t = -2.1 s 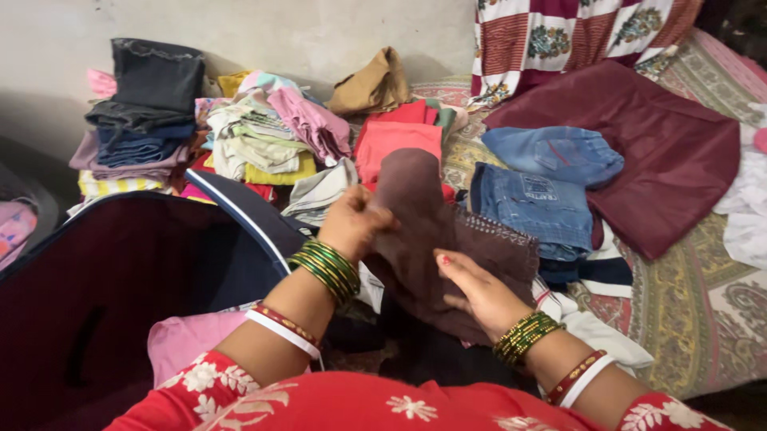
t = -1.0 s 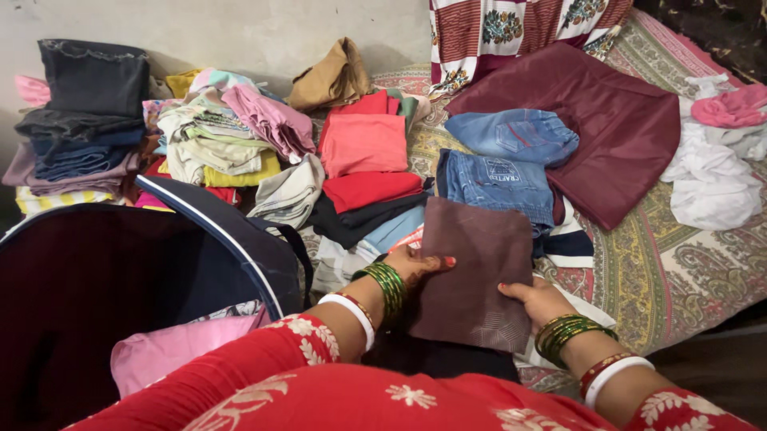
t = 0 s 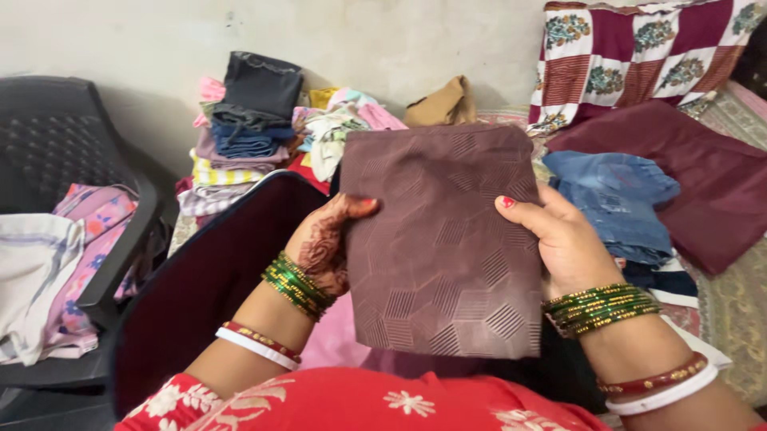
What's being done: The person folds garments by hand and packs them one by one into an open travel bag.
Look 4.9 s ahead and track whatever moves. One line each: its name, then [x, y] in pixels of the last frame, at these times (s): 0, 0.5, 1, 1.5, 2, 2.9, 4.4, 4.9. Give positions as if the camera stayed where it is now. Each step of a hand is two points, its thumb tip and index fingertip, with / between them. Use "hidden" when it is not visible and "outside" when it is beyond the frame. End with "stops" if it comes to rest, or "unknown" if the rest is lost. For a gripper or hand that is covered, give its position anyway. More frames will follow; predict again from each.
brown patterned garment: [441, 239] [360, 296] [334, 244] [350, 260] [361, 256] [365, 338] [351, 345] [333, 342]
navy travel bag with maroon lining: [246, 287] [246, 287] [246, 287] [350, 270] [340, 284] [339, 274] [337, 271] [326, 277]
left hand: [371, 201]/[400, 189] [320, 322]/[310, 195] [312, 219]/[325, 217] [320, 228]/[330, 229] [313, 251]/[324, 248] [361, 342]/[372, 290] [319, 384]/[364, 327] [392, 390]/[413, 346]
right hand: [508, 203]/[492, 180] [375, 268]/[362, 246] [434, 222]/[458, 179] [468, 280]/[471, 259] [475, 271]/[473, 243] [455, 364]/[461, 344] [418, 387]/[412, 345] [408, 397]/[396, 347]

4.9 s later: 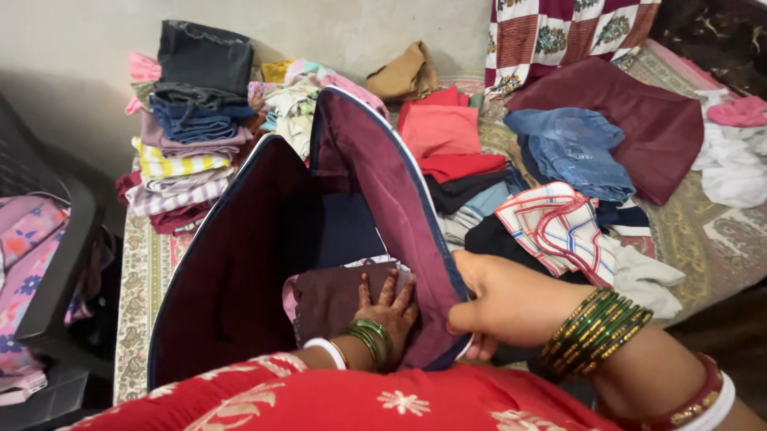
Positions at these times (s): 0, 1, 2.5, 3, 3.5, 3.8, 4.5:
brown patterned garment: [342, 305] [373, 309] [326, 270] stops
red folded garment: [461, 166] [461, 166] [461, 166] [461, 166] [474, 152] [473, 157] [501, 113]
dark navy folded garment: [465, 187] [465, 187] [465, 187] [465, 187] [465, 187] [465, 187] [487, 120]
navy travel bag with maroon lining: [314, 251] [313, 238] [315, 248] [313, 260] [319, 253] [320, 249] [323, 233]
left hand: [403, 343]/[416, 301] [395, 288]/[368, 265] [483, 180]/[454, 178] [431, 190]/[414, 202] [428, 201]/[419, 207] [433, 205]/[423, 210] [439, 192]/[428, 192]
right hand: [448, 321]/[423, 285] [436, 255]/[439, 228] [514, 219]/[506, 221] [479, 195]/[474, 196] [451, 194]/[451, 177] [449, 191]/[453, 176] [518, 128]/[515, 129]

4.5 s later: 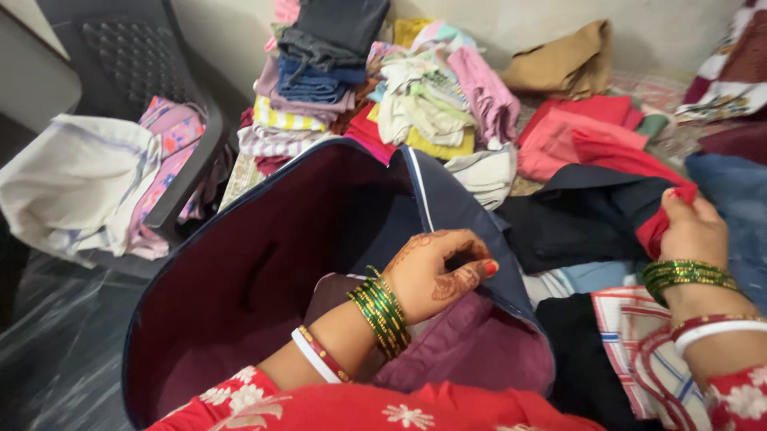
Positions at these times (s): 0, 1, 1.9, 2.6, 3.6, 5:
red folded garment: [641, 177] [577, 205] [564, 193] [609, 180] [334, 238] [4, 363]
dark navy folded garment: [599, 201] [539, 232] stops
navy travel bag with maroon lining: [336, 281] [344, 276] [346, 268] [350, 260] stops
left hand: [493, 270]/[483, 259] [480, 271]/[483, 267] [479, 275]/[487, 266] [524, 279]/[518, 228] [455, 160]/[495, 133] [339, 189]/[369, 186]
right hand: [671, 189]/[668, 187] [601, 221]/[599, 232] [562, 234]/[607, 193] [631, 188]/[647, 183] [475, 197]/[491, 146] [311, 263]/[305, 213]

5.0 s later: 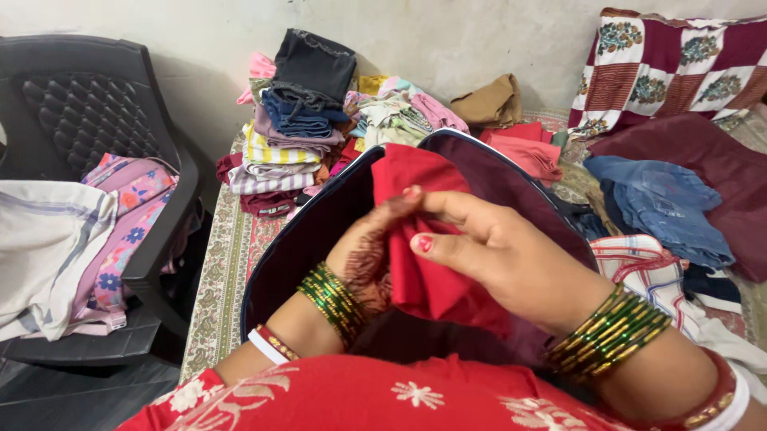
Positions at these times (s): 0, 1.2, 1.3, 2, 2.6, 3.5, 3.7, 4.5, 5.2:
red folded garment: [434, 239] [414, 238] [409, 246] [403, 260] [399, 272] [410, 255] [413, 252] [398, 238] [440, 260]
dark navy folded garment: [578, 215] [578, 215] [578, 215] [578, 215] [578, 215] [578, 215] [578, 215] [578, 215] [541, 203]
navy travel bag with maroon lining: [413, 263] [413, 263] [413, 263] [413, 263] [413, 263] [413, 263] [413, 263] [413, 263] [374, 284]
left hand: [412, 194]/[427, 193] [372, 250]/[368, 231] [369, 256]/[364, 236] [363, 281]/[354, 254] [380, 280]/[389, 234] [372, 283]/[376, 255] [377, 280]/[378, 254] [439, 289]/[423, 254] [470, 207]/[464, 213]
right hand: [435, 238]/[411, 206] [447, 242]/[465, 188] [437, 245]/[448, 204] [435, 255]/[445, 224] [431, 296]/[412, 239] [437, 304]/[430, 269] [451, 297]/[443, 278] [554, 229]/[548, 227] [510, 251]/[504, 233]

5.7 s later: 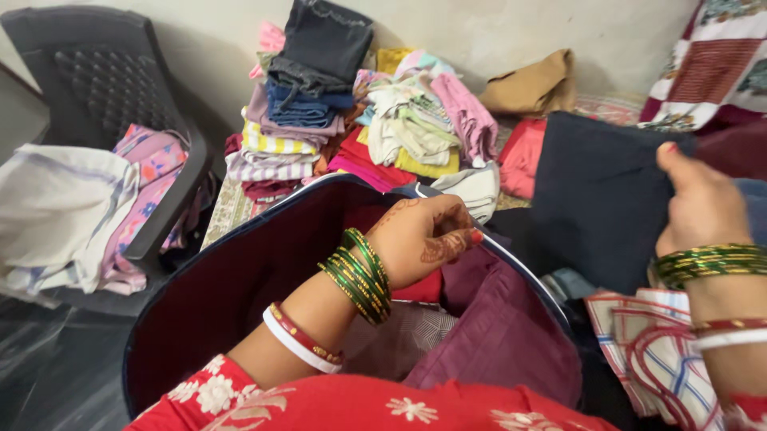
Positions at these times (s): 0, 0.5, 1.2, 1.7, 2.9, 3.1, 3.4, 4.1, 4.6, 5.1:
dark navy folded garment: [603, 198] [508, 250] [405, 282] [406, 254] [400, 251] [398, 255] [407, 254] [398, 265] [396, 266] [413, 252]
navy travel bag with maroon lining: [354, 293] [388, 278] stops
left hand: [468, 240]/[457, 242] [443, 162]/[457, 120] [373, 239]/[368, 231] [377, 227]/[376, 221] [357, 283]/[357, 277] [353, 290]/[358, 281] [362, 291]/[368, 290] [379, 300]/[394, 226] [380, 304]/[398, 221] [387, 287]/[398, 234]
right hand: [667, 149]/[658, 170] [662, 81]/[547, 117] [440, 279]/[433, 257] [433, 249]/[433, 229] [444, 290]/[449, 277] [442, 295]/[443, 279] [438, 297]/[445, 286] [420, 291]/[412, 230] [426, 301]/[418, 234] [429, 300]/[439, 263]

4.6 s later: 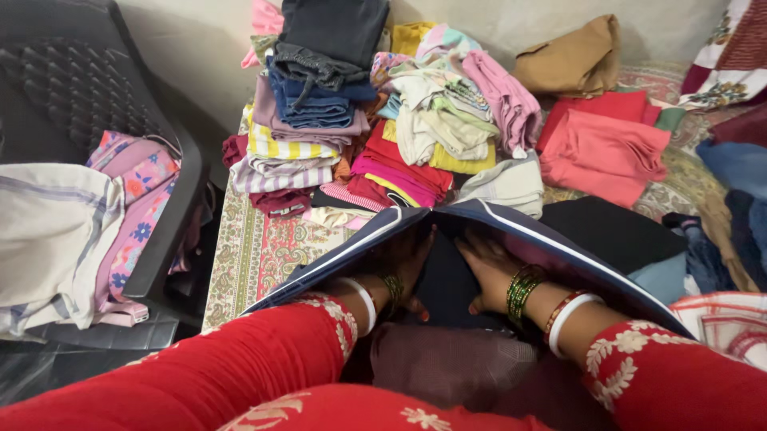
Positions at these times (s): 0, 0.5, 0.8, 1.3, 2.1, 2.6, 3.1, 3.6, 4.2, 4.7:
dark navy folded garment: [447, 281] [465, 261] hidden hidden hidden hidden hidden hidden hidden hidden
black folded garment: [611, 233] [611, 233] [611, 233] [611, 233] [611, 233] [606, 230] outside outside [734, 417] outside
navy travel bag with maroon lining: [455, 299] [455, 299] [455, 299] [458, 335] [409, 319] [412, 318] [429, 334] stops
left hand: [424, 319]/[435, 224] [435, 303]/[440, 241] [535, 260]/[529, 237] [685, 282]/[670, 254] [612, 287]/[595, 284] [618, 298]/[599, 293] [653, 216]/[638, 192] [633, 236]/[677, 231] [558, 231]/[596, 242] [740, 362]/[742, 319]
right hand: [475, 311]/[457, 237] [496, 321]/[498, 276] [601, 286]/[596, 257] [709, 288]/[702, 275] [609, 241]/[602, 233] [602, 230]/[598, 224] outside [755, 417]/[727, 375] outside/[766, 317] outside

